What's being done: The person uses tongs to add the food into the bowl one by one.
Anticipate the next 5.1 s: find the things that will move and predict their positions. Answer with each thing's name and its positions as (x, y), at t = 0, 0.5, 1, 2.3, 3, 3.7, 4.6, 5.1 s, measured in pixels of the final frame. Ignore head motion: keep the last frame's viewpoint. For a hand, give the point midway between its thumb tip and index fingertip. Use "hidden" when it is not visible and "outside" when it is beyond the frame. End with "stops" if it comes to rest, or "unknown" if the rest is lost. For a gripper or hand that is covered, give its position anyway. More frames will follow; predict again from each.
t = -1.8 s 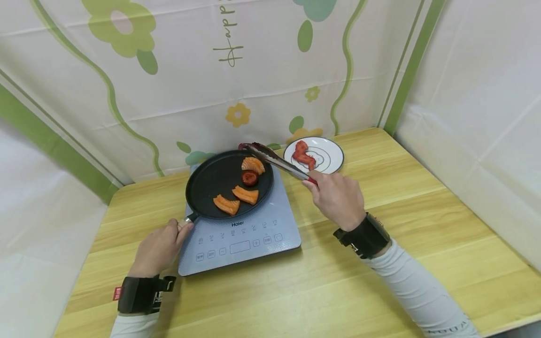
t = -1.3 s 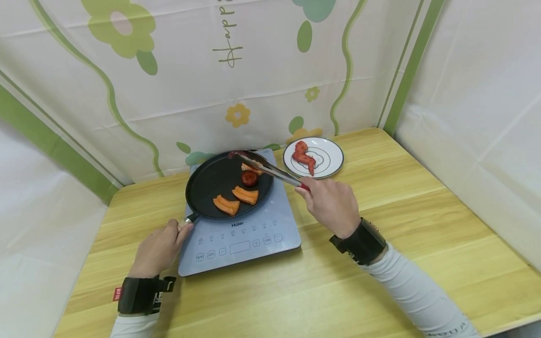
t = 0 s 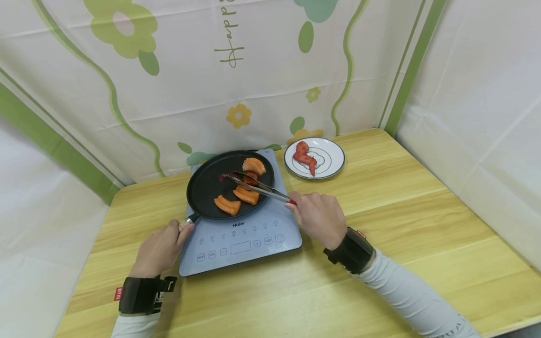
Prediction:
metal tongs with red handles: (268, 191) (268, 190) (269, 186) (280, 176) (288, 170) (296, 165) (303, 163) (307, 161)
right hand: (289, 205) (289, 204) (293, 203) (305, 198) (308, 188) (316, 187) (323, 181) (327, 180)

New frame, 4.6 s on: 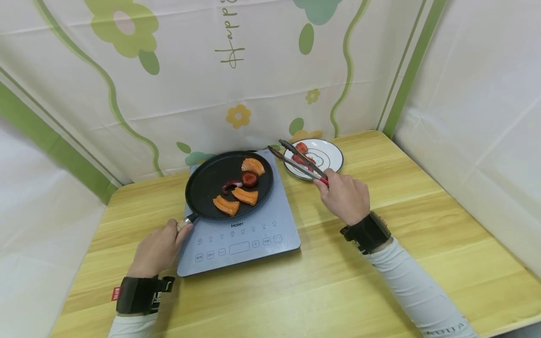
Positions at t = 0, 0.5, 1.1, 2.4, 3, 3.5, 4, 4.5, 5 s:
metal tongs with red handles: (303, 164) (307, 162) (311, 162) (317, 166) (320, 168) stops
right hand: (322, 183) (326, 181) (330, 182) (334, 183) (337, 185) stops

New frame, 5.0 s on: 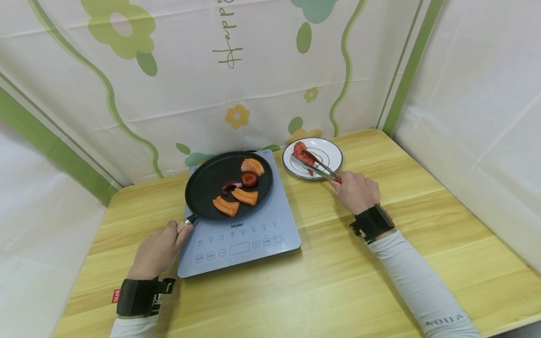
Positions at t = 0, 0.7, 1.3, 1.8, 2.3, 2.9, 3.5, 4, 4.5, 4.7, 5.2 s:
metal tongs with red handles: (322, 168) (323, 169) (325, 169) (326, 170) (336, 161) stops
red chicken wing: (303, 156) (304, 156) (306, 156) (309, 155) (320, 149) stops
right hand: (338, 186) (338, 186) (340, 182) (340, 185) (349, 180) stops

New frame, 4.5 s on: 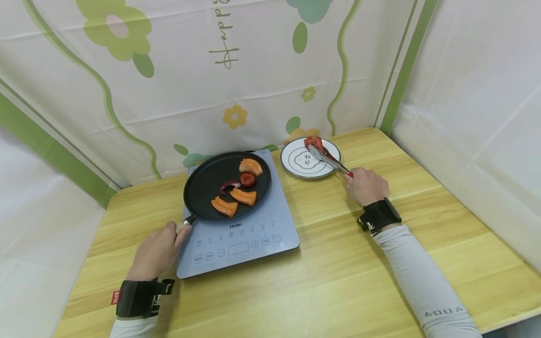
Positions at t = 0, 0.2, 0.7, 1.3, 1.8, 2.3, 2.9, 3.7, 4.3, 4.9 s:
red chicken wing: (316, 146) (316, 146) (317, 145) (316, 144) (315, 143) (315, 142) (313, 141) (311, 139) (309, 138) (307, 137)

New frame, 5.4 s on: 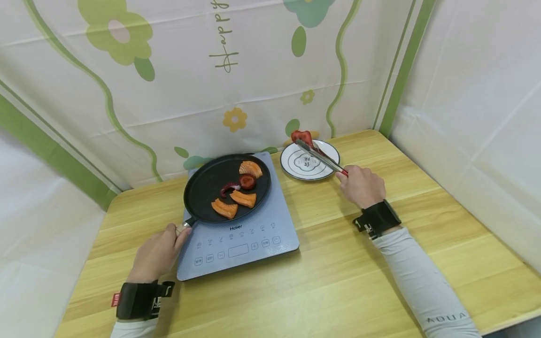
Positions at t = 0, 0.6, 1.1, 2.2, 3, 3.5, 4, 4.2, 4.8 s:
metal tongs with red handles: (326, 160) (324, 160) (323, 161) (317, 162) (312, 163) (304, 162) (299, 163) stops
red chicken wing: (304, 139) (301, 139) (299, 139) (293, 140) (287, 142) (279, 141) (274, 141) stops
right hand: (342, 178) (340, 178) (339, 178) (335, 180) (329, 181) (321, 182) stops

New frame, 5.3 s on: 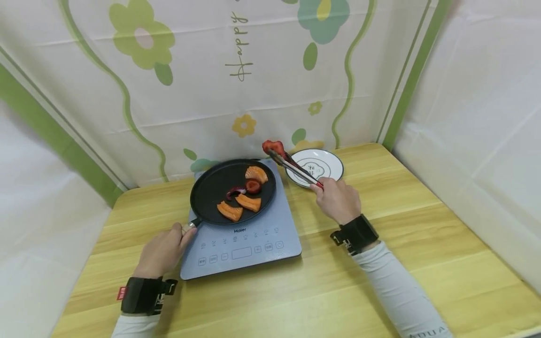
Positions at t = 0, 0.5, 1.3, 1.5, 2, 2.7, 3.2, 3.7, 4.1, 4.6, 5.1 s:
metal tongs with red handles: (299, 172) (293, 174) (286, 174) (283, 175) (277, 176) (271, 177) (267, 179) (264, 181) (262, 181) (259, 181) (257, 179)
red chicken wing: (276, 148) (269, 151) (261, 153) (258, 154) (252, 155) (245, 155) (241, 158) (238, 162) (235, 163) stops
right hand: (317, 190) (310, 192) (304, 193) (301, 194) (295, 195) (289, 195) (286, 196) (284, 198) (282, 197) (277, 196) (276, 193)

